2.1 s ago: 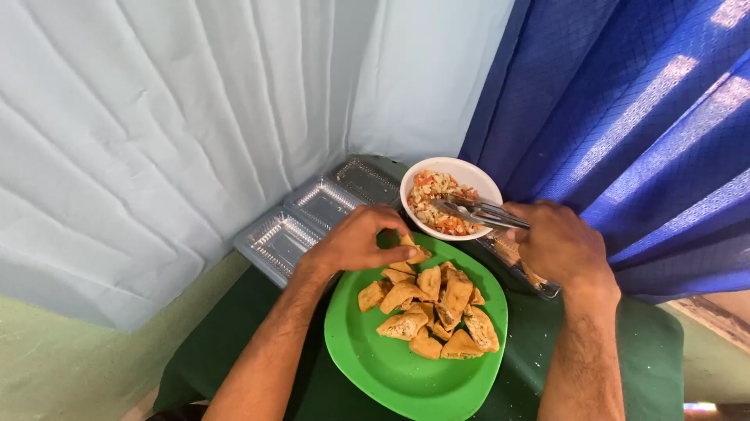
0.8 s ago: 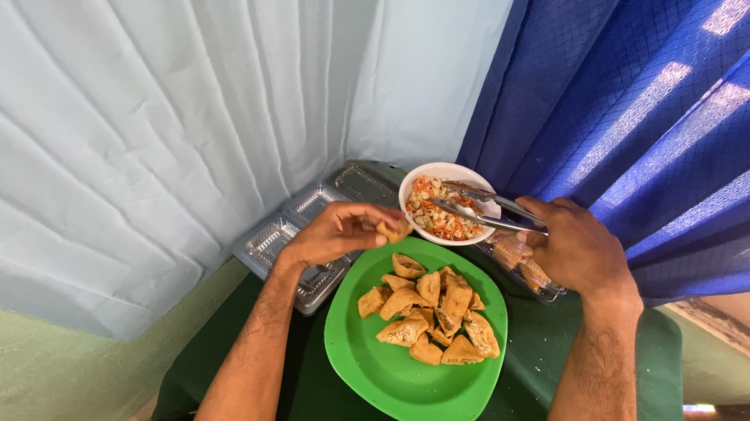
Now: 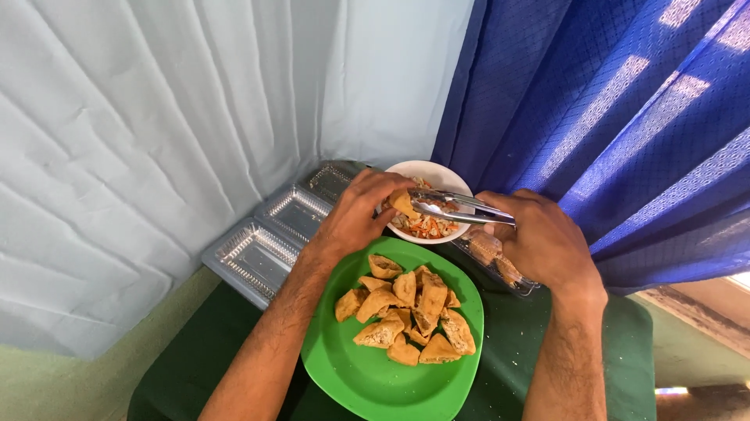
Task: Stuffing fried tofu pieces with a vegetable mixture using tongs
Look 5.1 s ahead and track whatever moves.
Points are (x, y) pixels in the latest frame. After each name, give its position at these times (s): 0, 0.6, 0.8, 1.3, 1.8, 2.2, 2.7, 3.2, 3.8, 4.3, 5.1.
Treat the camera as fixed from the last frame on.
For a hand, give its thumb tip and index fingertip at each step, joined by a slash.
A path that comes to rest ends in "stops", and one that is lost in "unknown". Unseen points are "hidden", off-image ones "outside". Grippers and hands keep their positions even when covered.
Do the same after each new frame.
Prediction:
metal tongs: (463, 207) (470, 212) (455, 219) (463, 213) (446, 216) (462, 206) (451, 210) (440, 225) (457, 206) (466, 221) (461, 217)
fried tofu piece: (403, 203) (386, 234) (369, 243) (367, 248) (370, 284) (360, 285) stops
left hand: (399, 210)/(414, 181) (376, 236)/(381, 225) (369, 251)/(371, 231) (365, 266)/(370, 240) (371, 305)/(366, 278) (348, 234)/(349, 229) (356, 238)/(345, 216) (355, 238)/(345, 214) (356, 238)/(352, 220) (368, 254)/(378, 214) (373, 255)/(386, 220)
right hand: (489, 229)/(476, 193) (510, 238)/(498, 209) (490, 241)/(480, 215) (504, 239)/(486, 207) (478, 241)/(463, 211) (494, 234)/(491, 204) (471, 233)/(469, 223) (468, 247)/(455, 218) (490, 230)/(471, 201) (492, 248)/(488, 241) (496, 237)/(477, 209)

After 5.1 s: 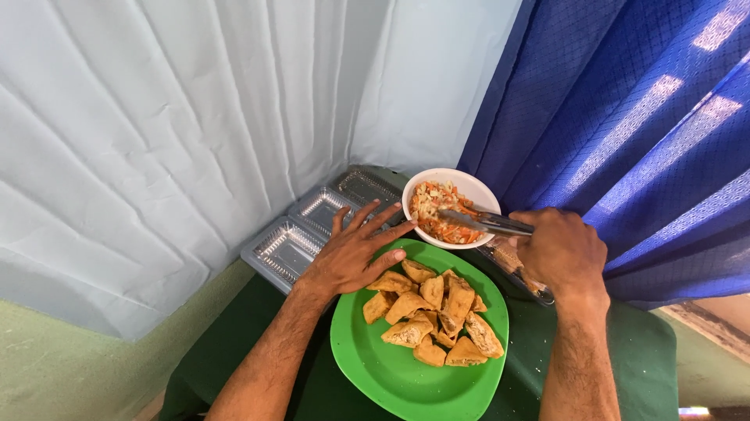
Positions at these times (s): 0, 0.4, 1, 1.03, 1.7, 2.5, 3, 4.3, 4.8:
metal tongs: (487, 222) (481, 209) (495, 212) (496, 211) (480, 217) (474, 218) (491, 206) (468, 229) (471, 218)
right hand: (523, 243)/(504, 215) (503, 235)/(506, 208) (527, 234)/(519, 210) (528, 236)/(519, 211) (501, 238)/(493, 226) (500, 237)/(493, 214) (510, 222)/(519, 210) (480, 255)/(491, 254) (480, 245)/(488, 213)

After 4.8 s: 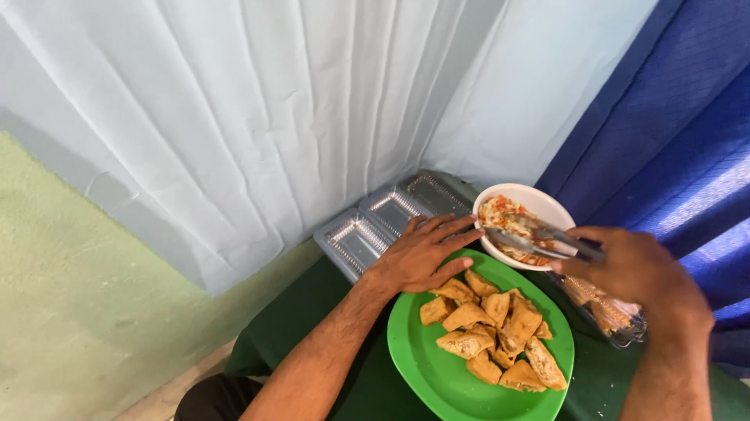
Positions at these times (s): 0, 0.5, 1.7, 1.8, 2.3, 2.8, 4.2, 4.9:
metal tongs: (545, 240) (531, 240) (545, 238) (550, 240) (571, 244) (553, 242) (566, 202) (574, 245)
right hand: (552, 268)/(564, 237) (541, 266)/(556, 257) (572, 265)/(558, 230) (580, 261)/(562, 230) (584, 269)/(603, 275) (559, 238)/(590, 281) (581, 225)/(602, 210) (588, 269)/(592, 273)

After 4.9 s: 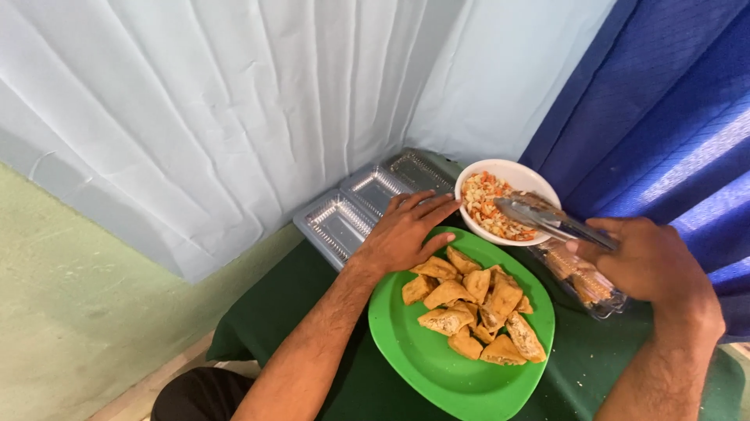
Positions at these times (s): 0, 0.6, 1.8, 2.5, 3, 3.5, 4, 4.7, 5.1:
metal tongs: (555, 221) (524, 219) (521, 216) (517, 208) (522, 216) (529, 211) (528, 219) (534, 216) (534, 217)
left hand: (451, 238)/(459, 201) (444, 236)/(436, 226) (443, 239)/(446, 225) (444, 239)/(446, 227) (444, 240)/(446, 228) (446, 236)/(447, 224) (442, 230)/(439, 229) (420, 206)/(415, 205) (412, 190)/(392, 208)
right hand: (568, 245)/(573, 249) (538, 245)/(545, 224) (534, 247)/(545, 222) (534, 229)/(548, 206) (529, 246)/(545, 220) (552, 243)/(556, 206) (543, 249)/(544, 218) (547, 243)/(551, 229) (551, 241)/(550, 231)

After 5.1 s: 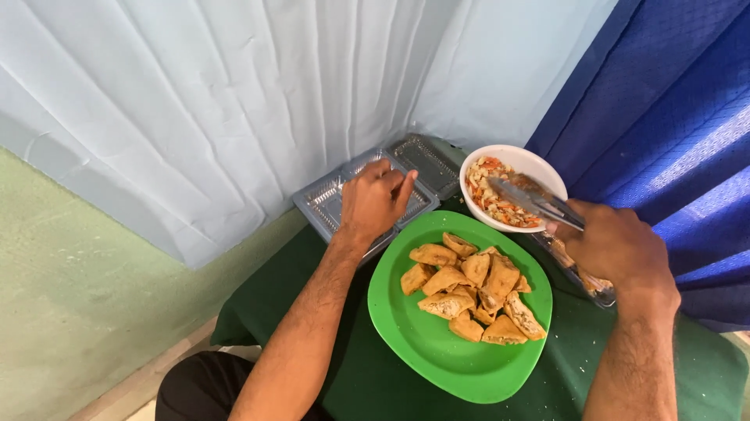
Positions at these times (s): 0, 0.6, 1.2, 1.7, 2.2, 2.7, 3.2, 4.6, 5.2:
metal tongs: (537, 202) (523, 207) (536, 192) (531, 211) (537, 196) (525, 201) (553, 200) (523, 199) (560, 202)
left hand: (413, 175)/(393, 193) (425, 188)/(404, 198) (428, 195)/(405, 205) (431, 198)/(408, 209) (433, 201)/(410, 209) (431, 200)/(410, 208) (434, 205)/(421, 204) (431, 210)/(420, 211) (428, 213)/(420, 212)
right hand: (553, 226)/(553, 217) (541, 235)/(542, 209) (554, 222)/(558, 214) (542, 243)/(535, 217) (568, 219)/(555, 190) (539, 228)/(544, 200) (561, 226)/(577, 205) (536, 220)/(542, 197) (561, 219)/(575, 216)

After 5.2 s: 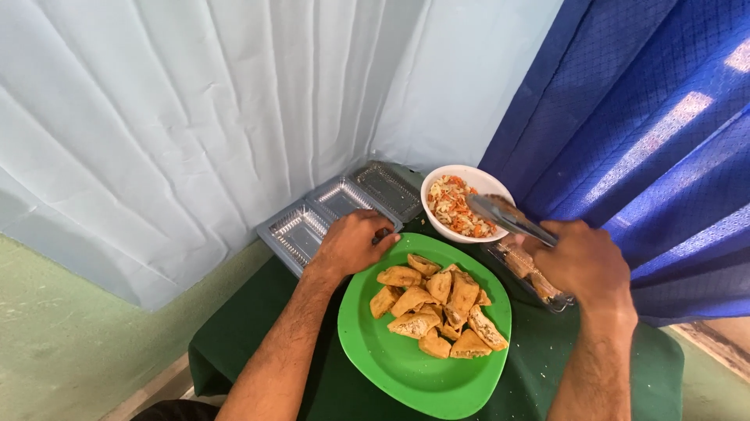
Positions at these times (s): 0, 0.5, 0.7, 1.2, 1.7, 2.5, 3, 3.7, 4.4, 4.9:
metal tongs: (513, 220) (497, 207) (506, 229) (493, 218) (493, 209) (494, 222) (513, 214) (513, 208) (503, 212) (501, 216)
left hand: (396, 237)/(388, 235) (395, 233)/(389, 233) (394, 233)/(389, 233) (394, 234)/(388, 232) (407, 228)/(411, 215) (411, 233)/(419, 222) (419, 234)/(438, 211) (411, 236)/(435, 212) stops
right hand: (516, 236)/(528, 232) (512, 233)/(511, 222) (520, 254)/(527, 227) (515, 241)/(508, 213) (506, 232)/(504, 235) (505, 243)/(510, 221) (527, 232)/(533, 238) (531, 220)/(550, 254) (524, 217)/(532, 214) (513, 229)/(515, 238)

